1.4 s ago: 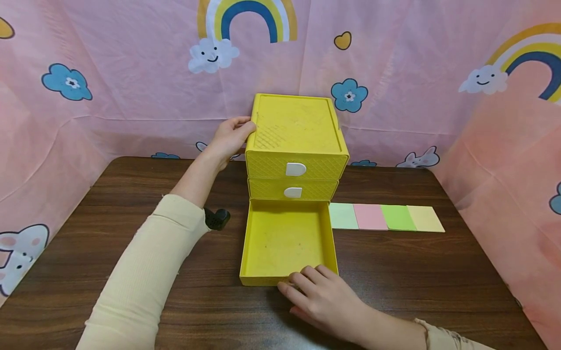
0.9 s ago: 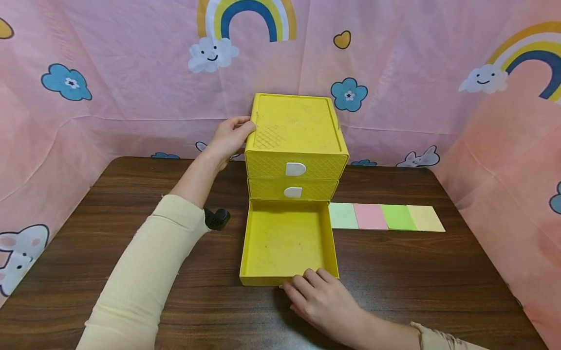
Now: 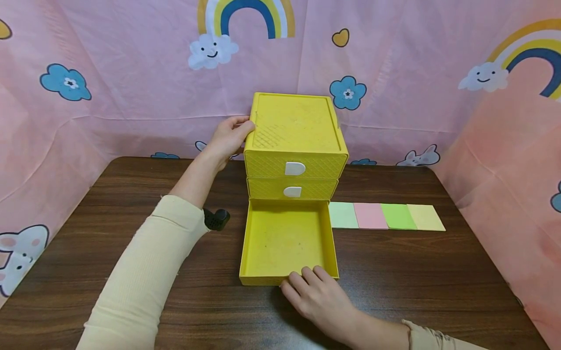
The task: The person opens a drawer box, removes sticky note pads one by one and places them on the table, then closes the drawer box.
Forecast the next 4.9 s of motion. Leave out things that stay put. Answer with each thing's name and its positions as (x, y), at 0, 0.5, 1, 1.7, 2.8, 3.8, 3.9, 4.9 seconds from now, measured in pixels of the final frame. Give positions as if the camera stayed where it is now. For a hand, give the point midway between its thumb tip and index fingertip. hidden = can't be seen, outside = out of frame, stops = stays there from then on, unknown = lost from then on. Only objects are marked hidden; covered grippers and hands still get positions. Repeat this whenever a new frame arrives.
yellow plastic drawer: (288, 245) (287, 243) (288, 241) (288, 232) (286, 216) (282, 209) stops
right hand: (283, 282) (280, 279) (283, 274) (281, 257) (280, 223) (280, 208) stops

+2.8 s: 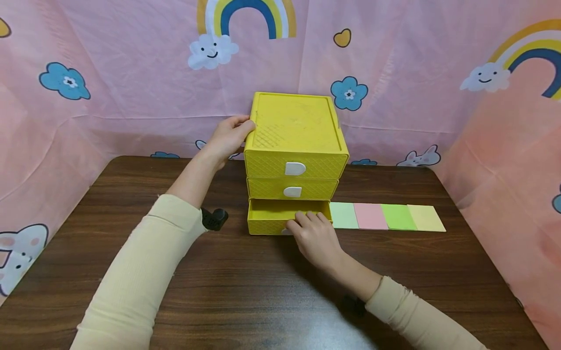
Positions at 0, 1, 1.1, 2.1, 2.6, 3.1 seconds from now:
yellow plastic drawer: (288, 218) (283, 211) stops
right hand: (281, 226) (281, 210) stops

